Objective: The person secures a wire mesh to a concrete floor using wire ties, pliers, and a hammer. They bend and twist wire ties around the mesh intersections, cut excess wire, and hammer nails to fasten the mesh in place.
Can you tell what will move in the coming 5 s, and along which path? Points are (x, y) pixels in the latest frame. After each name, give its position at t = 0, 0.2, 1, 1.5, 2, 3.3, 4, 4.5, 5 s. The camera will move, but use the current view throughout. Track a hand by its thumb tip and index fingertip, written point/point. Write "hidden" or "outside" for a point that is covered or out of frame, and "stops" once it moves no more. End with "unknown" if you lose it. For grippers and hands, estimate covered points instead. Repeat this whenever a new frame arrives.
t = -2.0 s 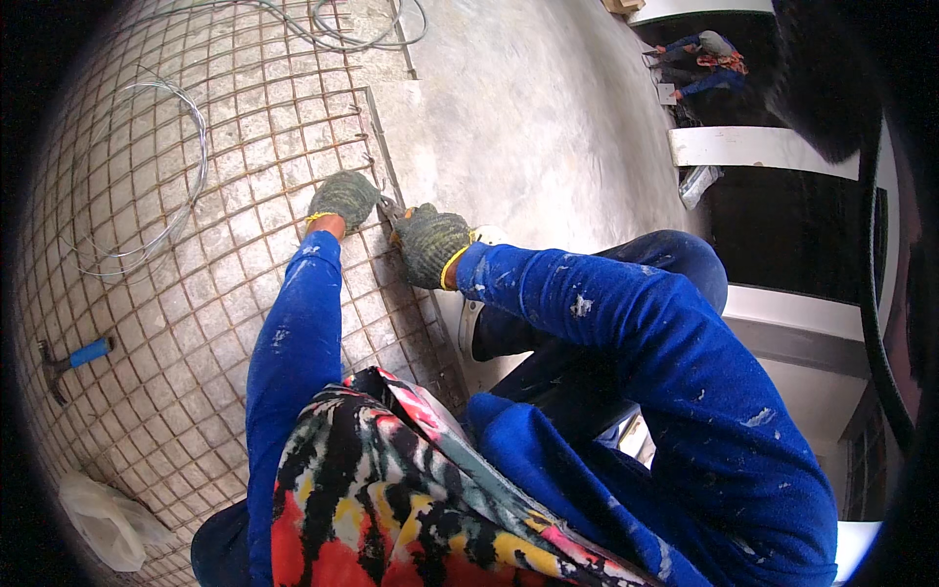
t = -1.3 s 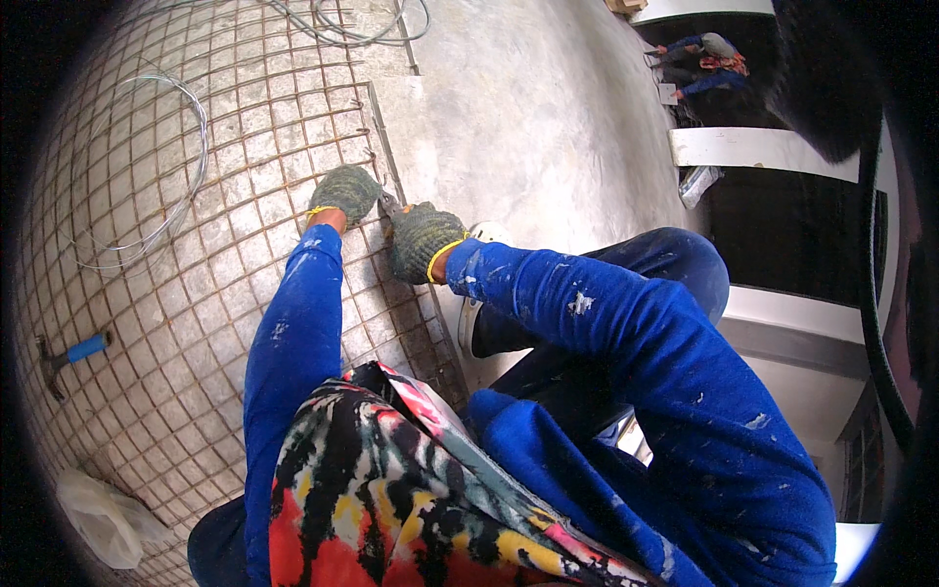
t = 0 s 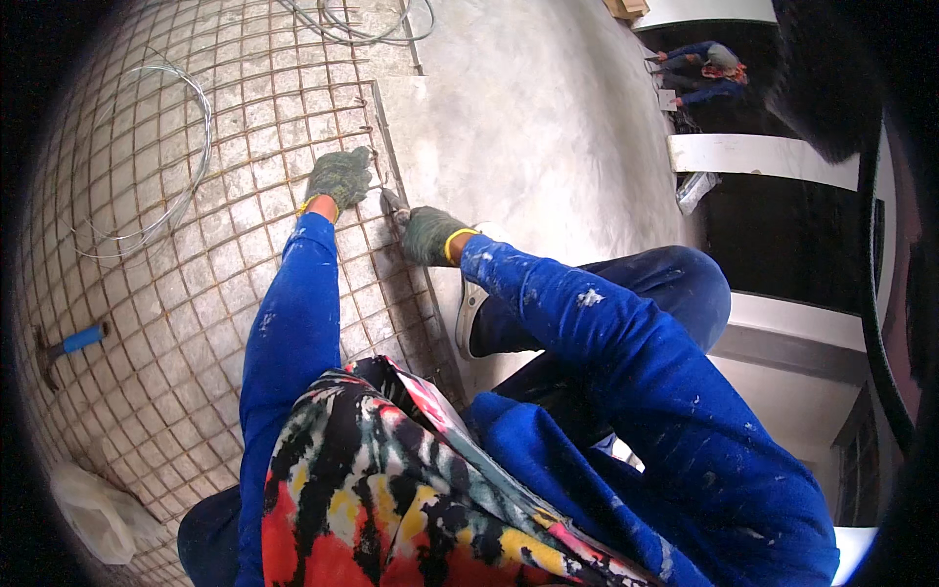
yellow-handled pliers: (398, 211) (401, 220) (410, 211) (407, 208) (402, 216) (413, 199) (404, 202) (402, 216) (405, 228)
left hand: (362, 174)/(359, 162) (367, 177)/(362, 169) (359, 183)/(358, 180) (357, 187)/(355, 185) (369, 191)/(366, 189) (371, 203)/(367, 205) (375, 203)/(369, 207) (376, 195)/(374, 192) (406, 224)/(411, 210)
right hand: (412, 242)/(417, 241) (400, 227)/(387, 228) (416, 239)/(416, 217) (411, 229)/(420, 221) (402, 227)/(390, 228) (431, 240)/(427, 222) (416, 222)/(423, 216) (413, 220)/(399, 227) (407, 219)/(389, 229)

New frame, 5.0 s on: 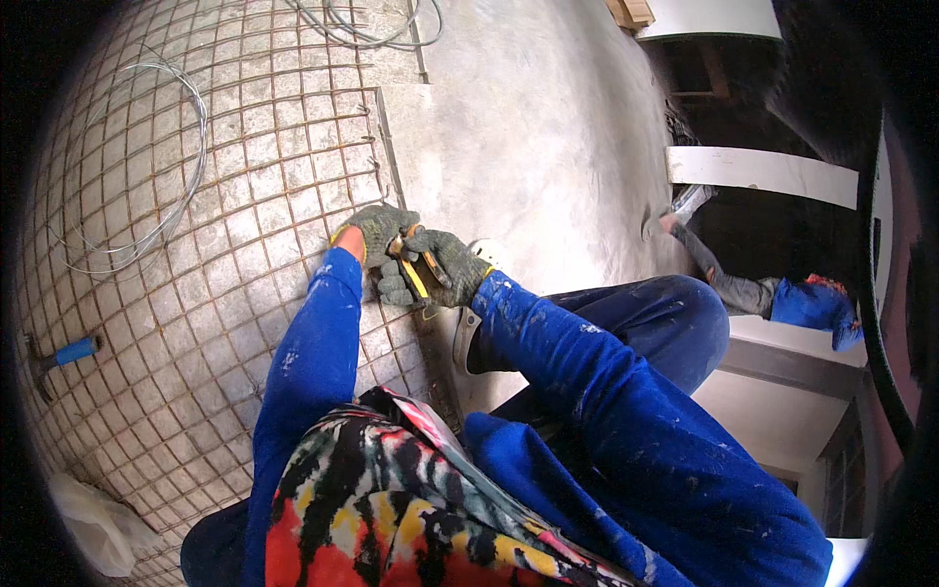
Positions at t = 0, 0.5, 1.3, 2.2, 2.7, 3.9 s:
yellow-handled pliers: (406, 249) (405, 245) (404, 238) (401, 228) (408, 223) (470, 192)
left hand: (405, 241)/(410, 227) (426, 218)/(416, 216) (379, 224)/(369, 205) (350, 176)/(363, 177) (352, 176)/(364, 174) (384, 208)/(345, 197)
right hand: (408, 241)/(390, 250) (403, 248)/(424, 217) (415, 239)/(400, 254) (403, 265)/(415, 238) (421, 249)/(426, 237) (502, 224)/(485, 203)

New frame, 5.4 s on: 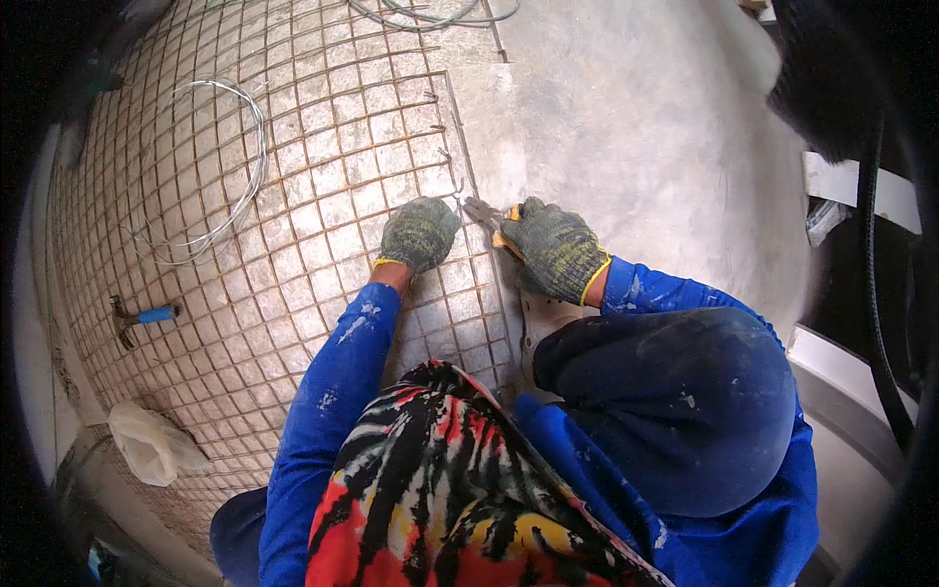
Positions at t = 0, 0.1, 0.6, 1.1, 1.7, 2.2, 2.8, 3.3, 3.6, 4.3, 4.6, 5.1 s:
yellow-handled pliers: (496, 222) (492, 221) (517, 220) (496, 219) (480, 227) (480, 220) (467, 207) (468, 233) (484, 248) (474, 197) (477, 224) (461, 246)
left hand: (450, 223)/(440, 223) (452, 223)/(443, 222) (457, 214)/(456, 211) (456, 216)/(459, 213) (462, 221)/(466, 211) (465, 253)/(469, 234) (514, 224)/(511, 217) (473, 214)/(489, 234) (502, 235)/(514, 219) (508, 236)/(517, 223) (437, 196)/(443, 200) (456, 184)/(445, 192)
right hand: (518, 250)/(514, 233) (511, 248)/(507, 233) (552, 284)/(535, 244) (510, 276)/(509, 243) (472, 281)/(474, 256) (474, 272)/(481, 247) (488, 258)/(514, 216) (462, 258)/(454, 262) (492, 266)/(484, 266) (487, 245)/(505, 225) (476, 268)/(489, 252) (442, 261)/(449, 272)

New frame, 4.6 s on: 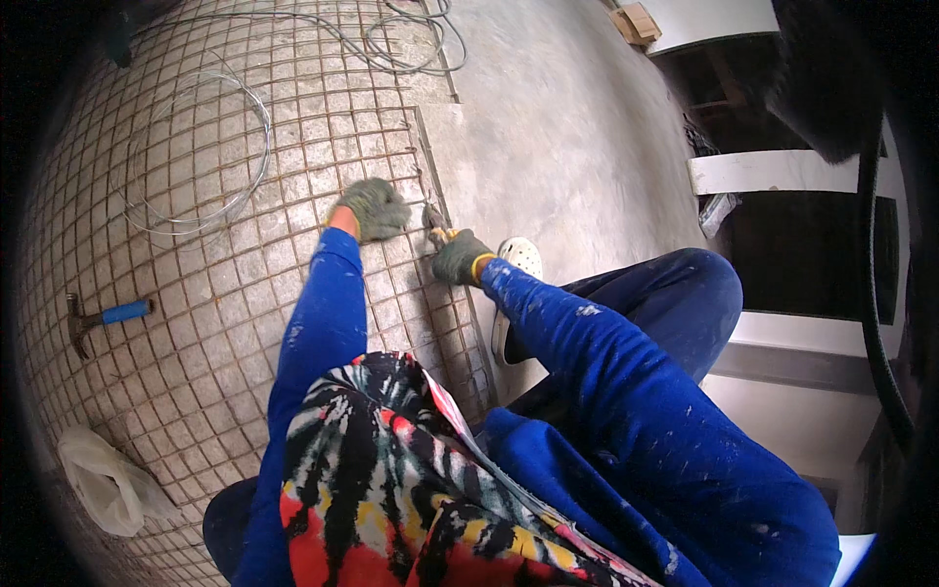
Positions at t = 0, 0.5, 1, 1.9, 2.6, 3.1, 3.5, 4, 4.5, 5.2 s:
yellow-handled pliers: (439, 229) (431, 243) (435, 256) (491, 166) (474, 173) (451, 222) (444, 194) (446, 196) (444, 196) (450, 191)
left hand: (409, 204)/(410, 210) (413, 202)/(403, 211) (399, 224)/(388, 215) (421, 215)/(388, 204) (405, 227)/(379, 224) (391, 225)/(366, 229) (392, 220)/(366, 221) (411, 220)/(370, 223) (413, 224)/(372, 216) (229, 219)/(202, 202)
right hand: (441, 264)/(448, 253) (416, 257)/(422, 266) (438, 280)/(436, 283) (538, 184)/(534, 183) (506, 184)/(508, 185) (476, 245)/(465, 239) (457, 219)/(453, 220) stops

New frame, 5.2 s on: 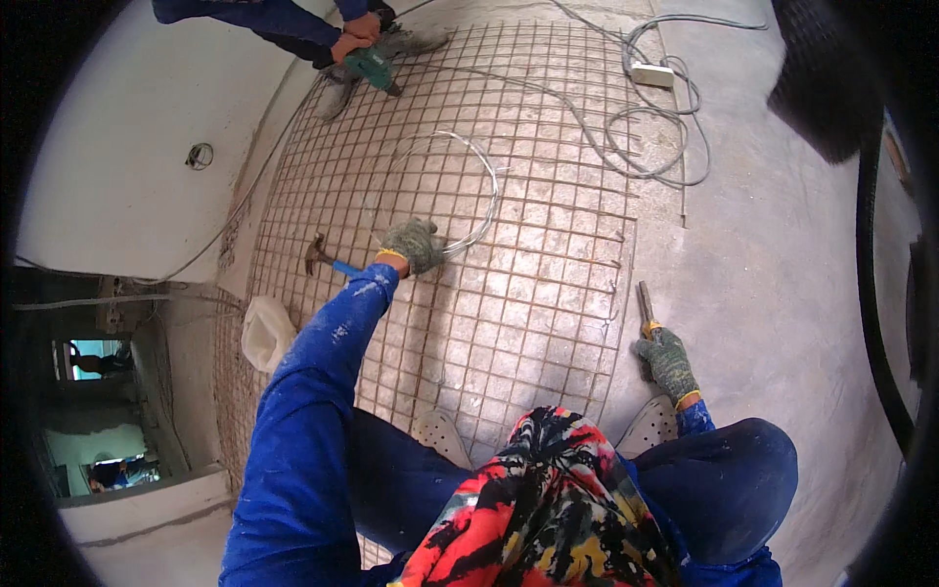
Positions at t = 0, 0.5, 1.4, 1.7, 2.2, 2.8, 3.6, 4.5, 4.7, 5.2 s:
yellow-handled pliers: (647, 318) (652, 320) (654, 323) (651, 319) (654, 319) (614, 316) (432, 263) (433, 257) (433, 267) (439, 270)
coil of silver wire: (437, 194) (417, 267) (407, 279) (414, 252) (423, 258) (423, 262) (413, 261) (416, 258) (413, 261) (423, 263)
left hand: (447, 256)/(435, 232) (417, 346)/(419, 321) (390, 239)/(392, 232) (367, 204)/(361, 213) (373, 236)/(385, 230) (386, 257)/(400, 254) (375, 261)/(387, 256) (380, 268)/(394, 263) (369, 269)/(388, 266) (374, 274)/(388, 272)
right hand: (637, 345)/(645, 349) (642, 341)/(648, 348) (643, 337)/(644, 349) (643, 338)/(646, 353) (645, 341)/(649, 350) (637, 346)/(638, 342) (435, 313)/(443, 300) (432, 281)/(445, 290) (429, 290)/(434, 299) (431, 295)/(446, 293)

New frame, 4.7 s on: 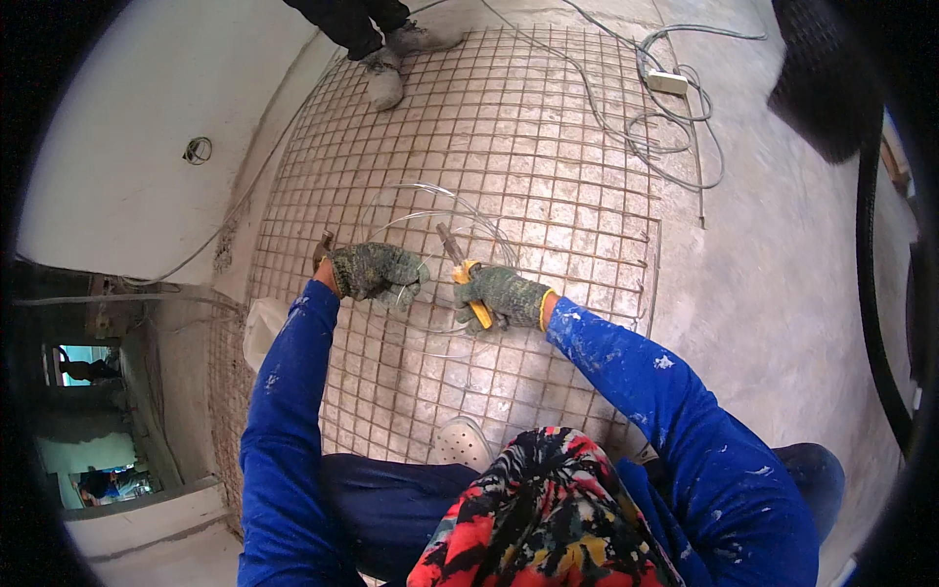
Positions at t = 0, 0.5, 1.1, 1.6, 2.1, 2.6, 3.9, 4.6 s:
yellow-handled pliers: (462, 266) (466, 269) (455, 275) (468, 333) (470, 317) (545, 246) (505, 196) (507, 228)
coil of silver wire: (445, 258) (450, 262) (466, 255) (478, 255) (477, 248) (490, 207) (509, 188) (500, 213)
left hand: (399, 265)/(419, 263) (399, 273)/(411, 272) (374, 257)/(376, 260) (385, 316)/(398, 304) (417, 305)/(415, 304) (386, 309)/(388, 306) (323, 470)/(329, 487) (112, 432)/(116, 434)
right hand: (458, 290)/(462, 299) (459, 295)/(472, 294) (447, 311)/(456, 307) (474, 355)/(478, 348) (477, 337)/(482, 330) (553, 263)/(559, 257) (506, 210)/(529, 204) (513, 238)/(522, 221)

